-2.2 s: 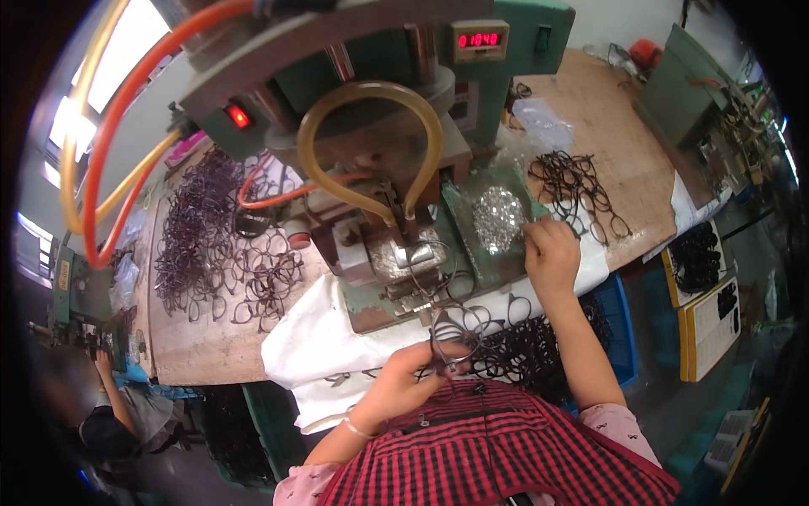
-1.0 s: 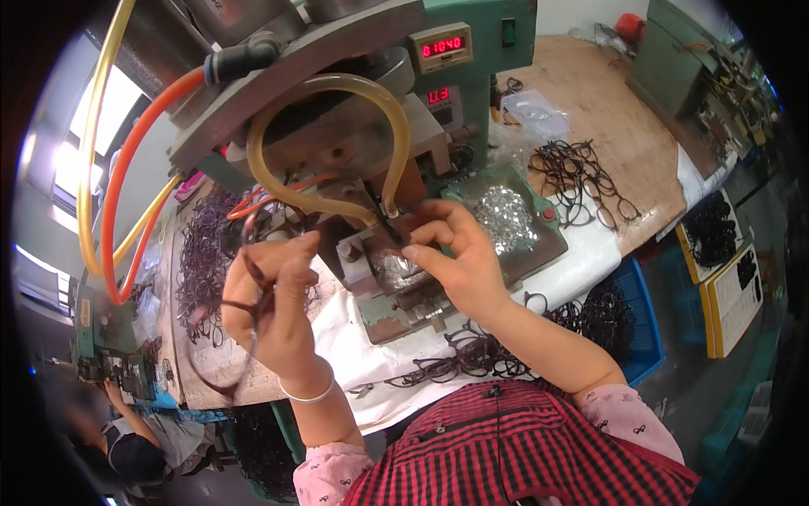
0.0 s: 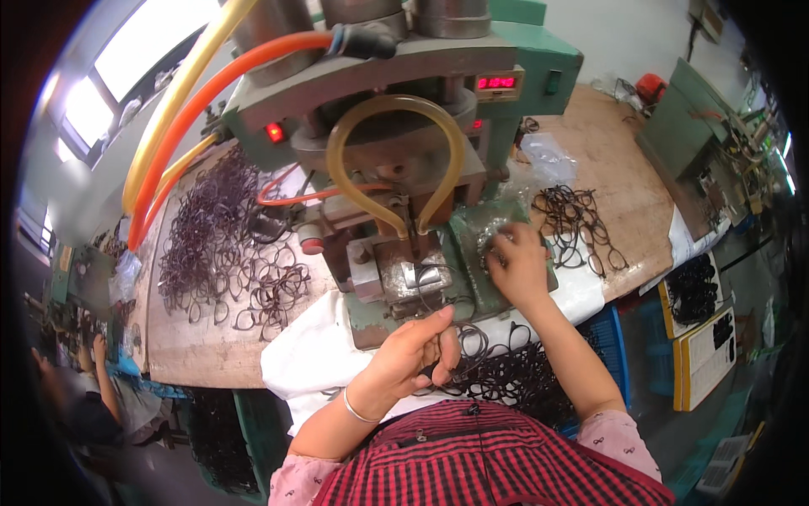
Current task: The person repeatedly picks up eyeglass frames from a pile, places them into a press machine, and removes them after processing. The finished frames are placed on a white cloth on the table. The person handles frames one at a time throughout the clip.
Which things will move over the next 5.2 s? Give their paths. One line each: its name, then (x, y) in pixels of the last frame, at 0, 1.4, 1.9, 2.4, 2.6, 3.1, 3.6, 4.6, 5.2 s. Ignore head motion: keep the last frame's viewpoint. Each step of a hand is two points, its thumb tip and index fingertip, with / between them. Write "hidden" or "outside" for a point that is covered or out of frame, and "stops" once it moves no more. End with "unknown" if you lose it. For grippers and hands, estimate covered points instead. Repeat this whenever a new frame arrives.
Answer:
dark eyeglass frame: hidden (286, 294) (283, 226) (440, 299) (459, 306) (480, 308) hidden hidden hidden
dark eyeglass frame: hidden hidden hidden hidden hidden hidden (284, 274) (324, 306) (292, 262)
left hand: (444, 304)/(445, 364) (277, 296)/(272, 286) (274, 238)/(269, 224) (432, 334)/(443, 333) (437, 345)/(447, 330) (285, 307)/(282, 297) (287, 266)/(284, 281) (358, 325)/(354, 331) (299, 261)/(296, 254)
right hand: (500, 256)/(502, 245) (437, 261)/(448, 215) (427, 264)/(438, 220) (511, 258)/(515, 248) (521, 247)/(524, 244) (525, 251)/(524, 243) (545, 270)/(548, 263) (456, 282)/(453, 236) (438, 280)/(418, 255)

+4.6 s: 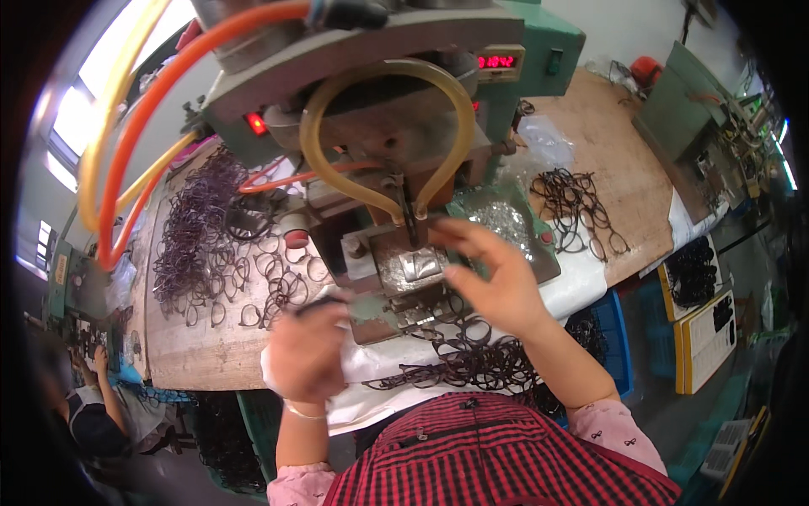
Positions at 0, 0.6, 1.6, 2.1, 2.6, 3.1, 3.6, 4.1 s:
dark eyeglass frame: (311, 310) (270, 270) hidden hidden hidden hidden hidden hidden
dark eyeglass frame: hidden hidden hidden hidden (262, 293) (325, 295) (278, 249) (321, 299)
left hand: (349, 326)/(344, 333) (277, 269)/(274, 261) (347, 331)/(323, 311) (287, 249)/(283, 248) (242, 291)/(243, 289) (322, 309)/(303, 290) (299, 268)/(271, 261) (338, 310)/(310, 301)
right hand: (448, 274)/(441, 225) (428, 273)/(406, 248) (491, 240)/(496, 234) (494, 233)/(497, 227) (456, 242)/(453, 232) (445, 244)/(441, 236) (409, 260)/(426, 209) (440, 262)/(448, 208)

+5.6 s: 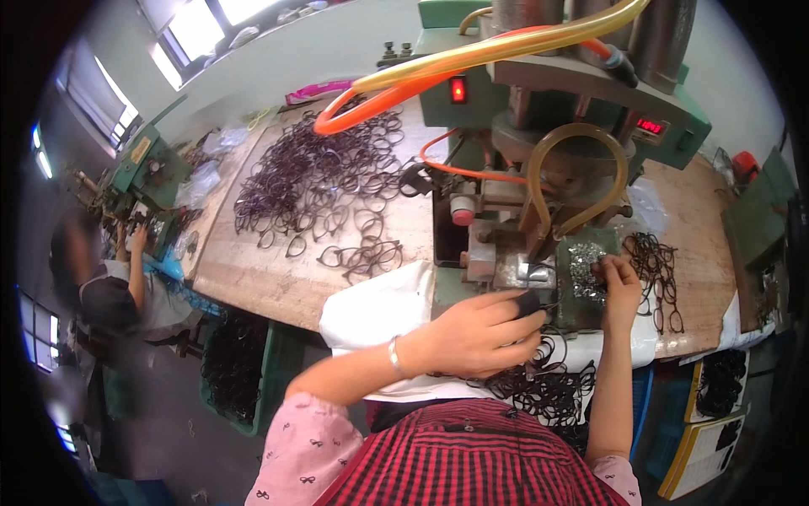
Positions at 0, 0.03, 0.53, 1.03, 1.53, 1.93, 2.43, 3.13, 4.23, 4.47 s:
dark eyeglass frame: hidden hidden (349, 231) (397, 261) (433, 182) (543, 304) (546, 309) hidden hidden hidden
dark eyeglass frame: hidden hidden hidden hidden hidden hidden hidden (361, 224) (542, 324) (538, 322)
left hand: (520, 347)/(529, 336) (514, 350)/(528, 337) (355, 233)/(343, 251) (402, 242)/(397, 235) (436, 192)/(423, 194) (535, 329)/(524, 332) (525, 340)/(534, 335) (369, 224)/(365, 223) (525, 333)/(524, 336) (531, 332)/(528, 336)
right hand: (608, 267)/(605, 262) (606, 268)/(604, 263) (595, 282)/(597, 275) (550, 252)/(557, 231) (532, 262)/(550, 225) (591, 284)/(598, 280) (600, 271)/(602, 267) (618, 306)/(620, 300) (596, 293)/(604, 284) (600, 273)/(604, 270)

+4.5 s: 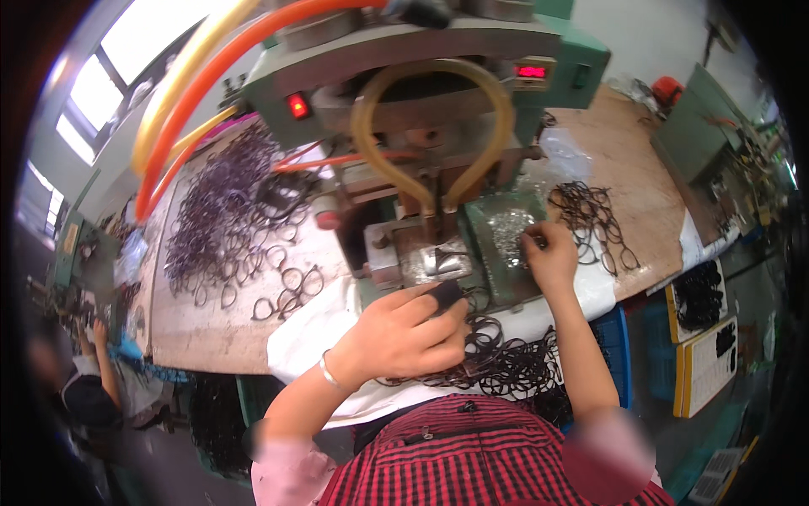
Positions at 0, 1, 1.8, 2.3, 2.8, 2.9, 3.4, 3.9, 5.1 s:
dark eyeglass frame: hidden hidden (292, 208) (327, 283) (308, 188) (357, 285) (311, 216) (395, 409) (390, 413)
bunch of dark eyeglass frames: (512, 367) (512, 367) (512, 367) (512, 367) (512, 367) (512, 367) (512, 367) (512, 367) (456, 391)
left hand: (460, 326)/(454, 334) (255, 292)/(250, 286) (309, 232)/(296, 218) (301, 297)/(297, 291) (328, 214)/(311, 201) (347, 276)/(336, 266) (329, 238)/(310, 221) (391, 409)/(393, 402) (393, 412)/(386, 411)
right hand: (528, 240)/(532, 235) (557, 265)/(558, 261) (437, 253)/(453, 218) (520, 250)/(524, 238) (529, 234)/(528, 226) (487, 239)/(487, 231) (443, 253)/(459, 219) (506, 325)/(505, 302) (458, 389)/(455, 368)

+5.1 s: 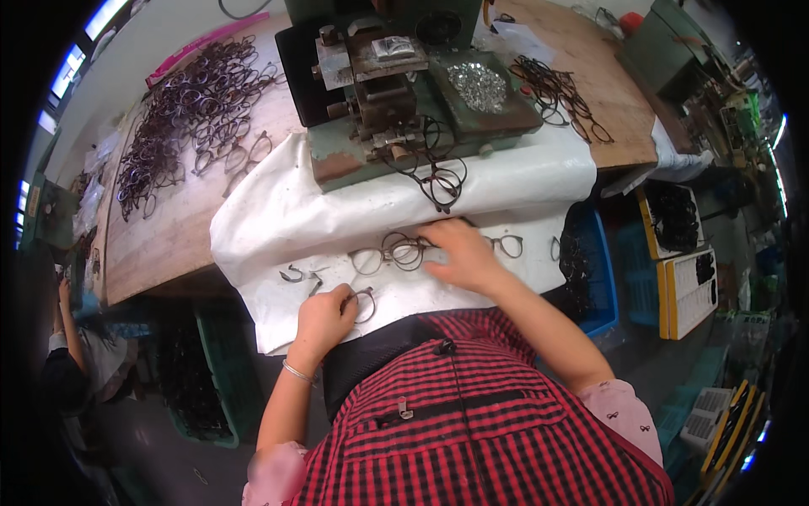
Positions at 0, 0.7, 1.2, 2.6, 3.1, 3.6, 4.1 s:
dark eyeglass frame: (354, 302) (384, 284) (352, 275) (215, 207) (409, 148) (428, 157) (460, 150)
bunch of dark eyeglass frames: (427, 249) (555, 246) (583, 250) hidden hidden hidden hidden
small tangle of dark eyeglass frames: (430, 170) (430, 170) (425, 174) (515, 243) hidden hidden hidden
left hand: (356, 300)/(349, 302) (390, 280)/(378, 278) (360, 267)/(348, 276) (210, 138)/(204, 151) (414, 101)/(405, 90) (426, 107)/(405, 95) (219, 140)/(217, 131)
right hand: (430, 262)/(424, 235) (553, 262)/(558, 254) (441, 191)/(427, 210) (523, 262)/(523, 259) (495, 117)/(502, 102) (475, 91)/(476, 83) (487, 83)/(483, 77)

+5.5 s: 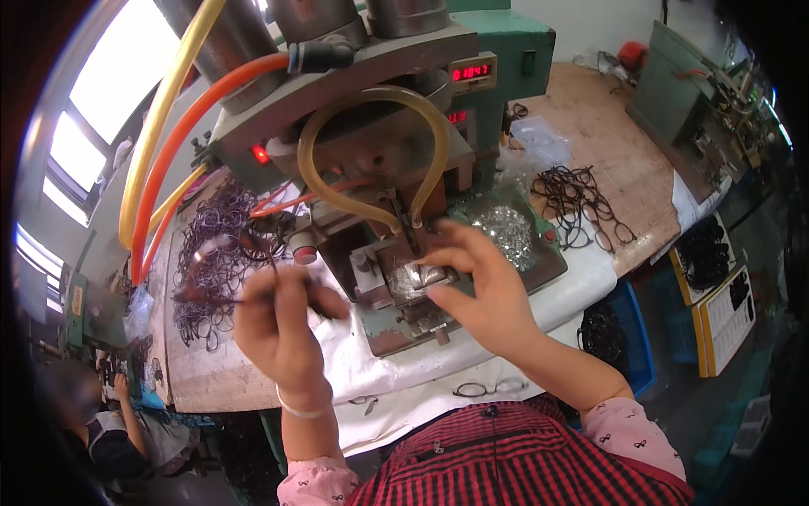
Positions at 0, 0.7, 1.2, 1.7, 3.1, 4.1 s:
dark eyeglass frame: (230, 268) (471, 320) (480, 326) (480, 326) (480, 326) hidden
dark eyeglass frame: hidden hidden hidden hidden (242, 259) (449, 336)
left hand: (285, 276)/(305, 265) (442, 288)/(476, 293) (141, 286)/(131, 276) (242, 263)/(237, 246) (298, 269)/(293, 239) (435, 326)/(450, 330)
right hand: (426, 288)/(431, 227) (518, 235)/(519, 228) (493, 236)/(492, 226) (517, 272)/(519, 262) (421, 279)/(433, 231) (527, 233)/(525, 224)

